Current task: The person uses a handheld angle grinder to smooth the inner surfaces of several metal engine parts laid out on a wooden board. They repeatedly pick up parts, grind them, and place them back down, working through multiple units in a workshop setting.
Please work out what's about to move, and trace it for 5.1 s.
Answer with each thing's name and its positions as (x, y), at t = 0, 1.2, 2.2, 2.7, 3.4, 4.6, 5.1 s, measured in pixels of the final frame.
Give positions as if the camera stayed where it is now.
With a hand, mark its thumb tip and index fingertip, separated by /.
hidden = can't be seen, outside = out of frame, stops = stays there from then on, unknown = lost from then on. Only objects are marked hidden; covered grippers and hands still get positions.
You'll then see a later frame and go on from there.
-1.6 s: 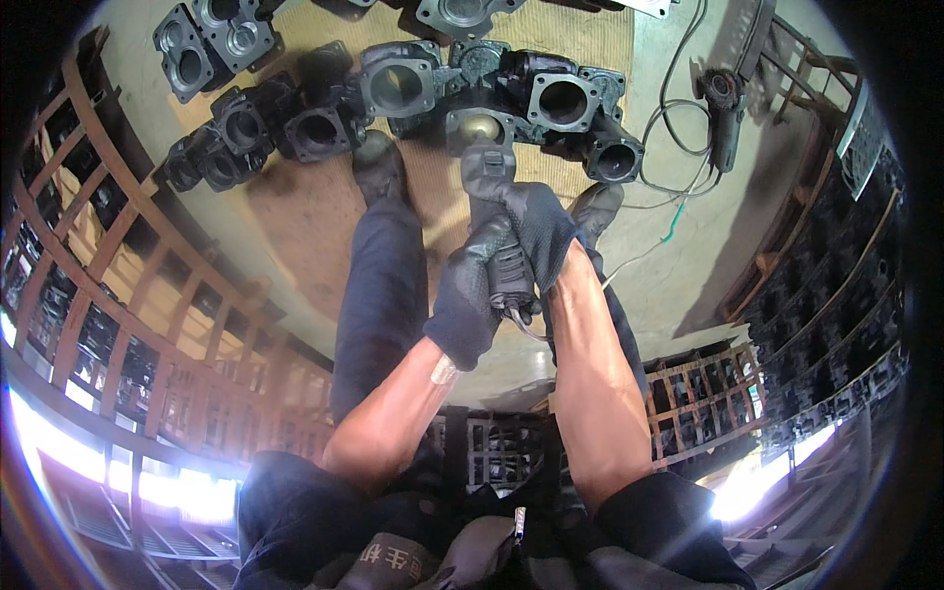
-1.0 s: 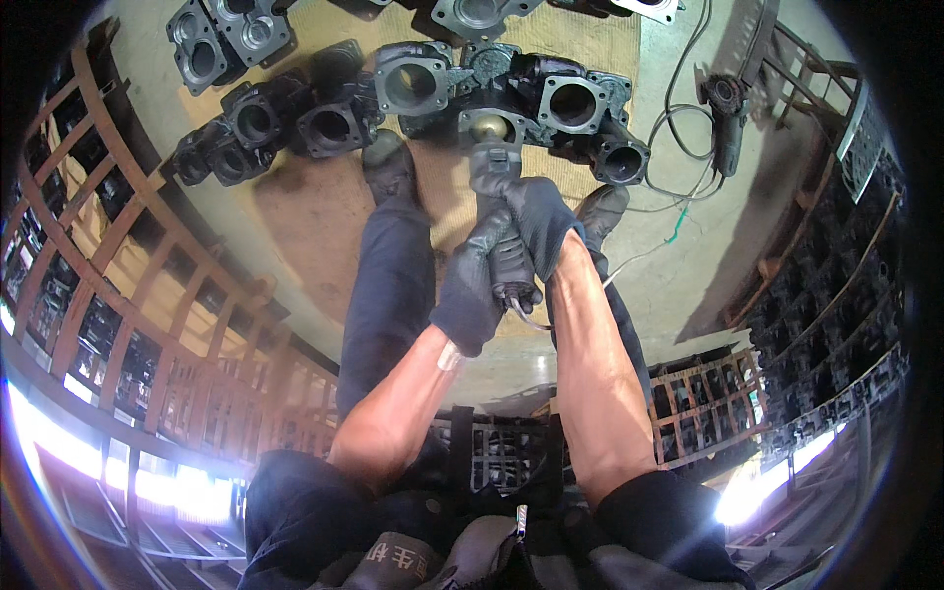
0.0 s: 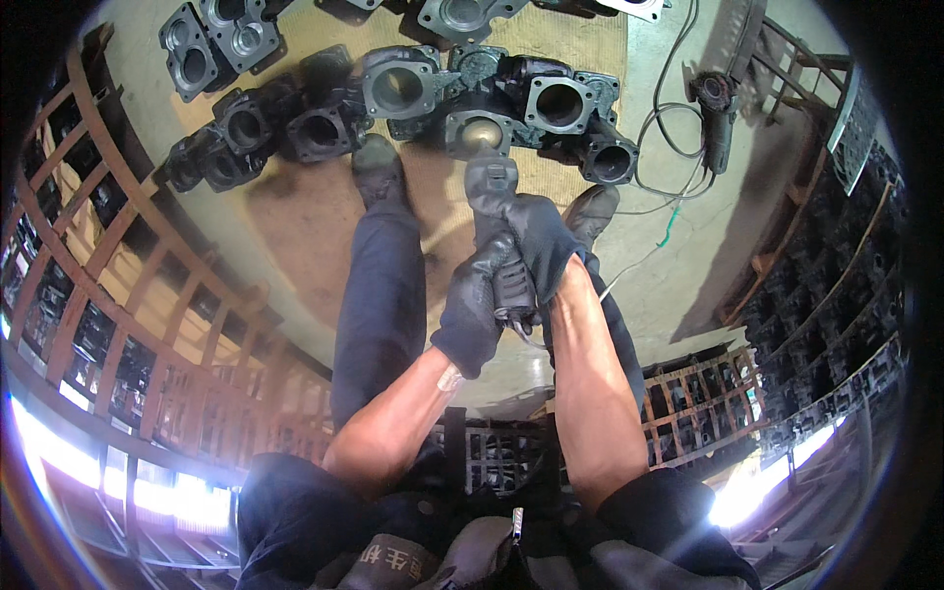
dark corded grinder with brass-colored brush tip: (500, 236) (482, 252) (403, 194) (400, 188) (398, 185) (393, 176) (396, 190)
left hand: (500, 241)/(517, 245) (483, 265)/(489, 279) (402, 205)/(425, 210) (399, 193)/(423, 194) (385, 182)/(412, 182) (379, 167)/(407, 173) (379, 190)/(408, 194)
right hand: (478, 206)/(482, 216) (464, 217)/(462, 233) (379, 164)/(386, 177) (378, 152)/(379, 165) (375, 150)/(378, 163) (375, 136)/(376, 151) (373, 146)/(376, 170)

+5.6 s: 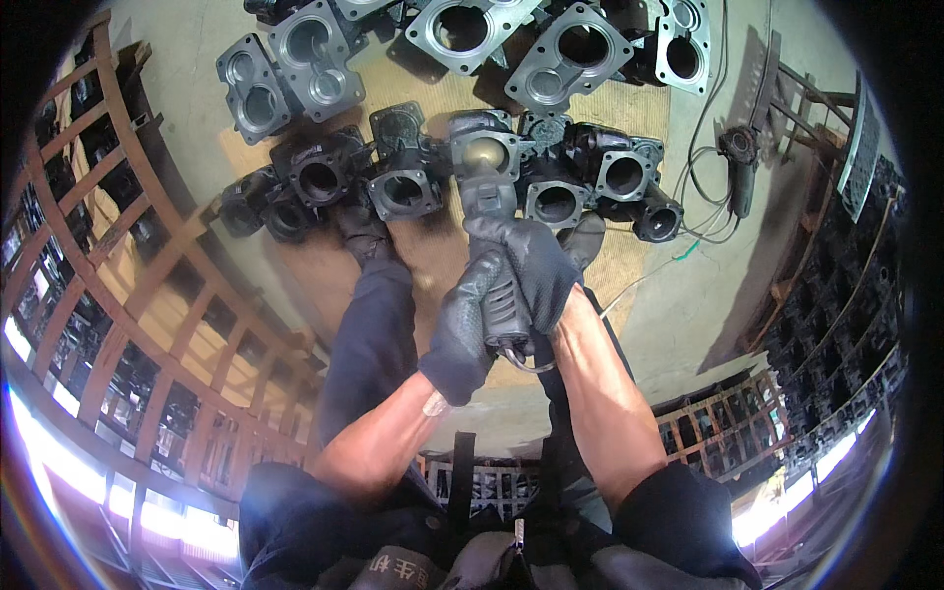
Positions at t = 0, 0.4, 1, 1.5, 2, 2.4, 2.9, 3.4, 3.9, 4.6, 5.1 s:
dark corded grinder with brass-colored brush tip: (497, 257) (514, 239) (496, 245) (498, 250) (491, 235) (491, 257) (489, 244) (490, 260) (491, 263) (499, 265) (498, 269)
left hand: (487, 259)/(507, 259) (505, 259)/(521, 261) (489, 245)/(506, 248) (490, 246)/(508, 248) (480, 231)/(501, 236) (478, 256)/(499, 254) (475, 246)/(498, 248) (476, 258)/(496, 257) (478, 265)/(497, 263) (487, 266)/(505, 266) (489, 270)/(508, 272)
right hand: (479, 221)/(478, 240) (500, 210)/(495, 221) (482, 209)/(479, 222) (481, 212)/(479, 221) (474, 202)/(473, 213) (469, 220)/(470, 230) (469, 210)/(470, 227) (469, 223)/(467, 239) (472, 227)/(470, 239) (478, 233)/(477, 251) (480, 234)/(478, 250)

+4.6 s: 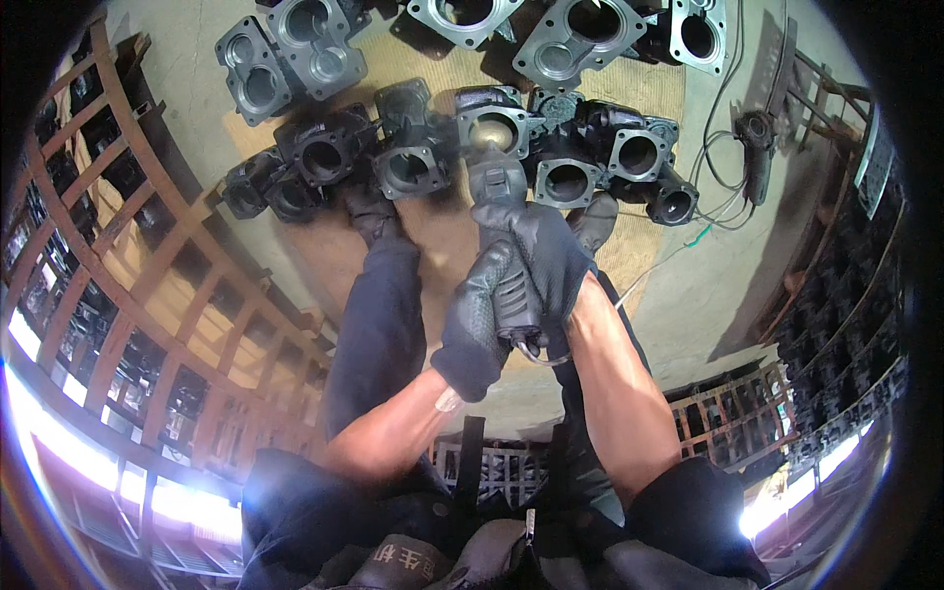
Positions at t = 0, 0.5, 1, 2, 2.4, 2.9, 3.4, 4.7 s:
dark corded grinder with brass-colored brush tip: (507, 245) (506, 248) (509, 238) (497, 254) (441, 275) (428, 265) (421, 272) (418, 249)
left hand: (494, 245)/(513, 245) (496, 250)/(516, 251) (498, 237)/(519, 241) (497, 272)/(509, 282) (435, 287)/(465, 285) (418, 274)/(440, 271) (414, 278)/(434, 277) (404, 254)/(433, 242)
right hand: (485, 210)/(484, 229) (487, 212)/(485, 229) (491, 207)/(487, 216) (477, 228)/(475, 244) (412, 252)/(420, 260) (398, 244)/(409, 252) (391, 249)/(402, 254) (388, 226)/(401, 240)

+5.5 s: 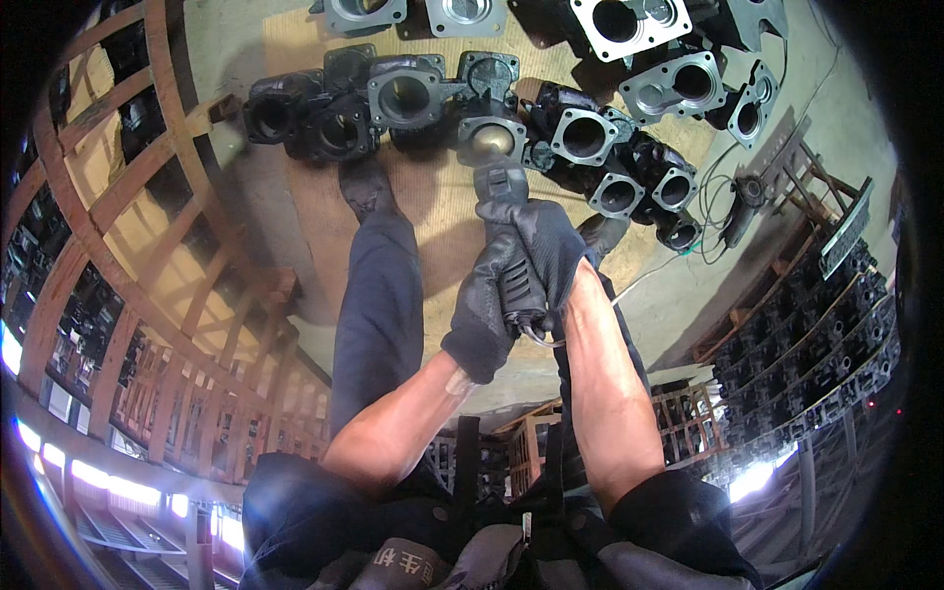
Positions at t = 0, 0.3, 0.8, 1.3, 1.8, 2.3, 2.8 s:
left hand: (500, 246)/(523, 240) (498, 246)/(523, 244) (497, 233)/(522, 233) (499, 260)/(521, 260) (500, 238)/(521, 241) (498, 263)/(521, 268) (500, 231)/(519, 235)

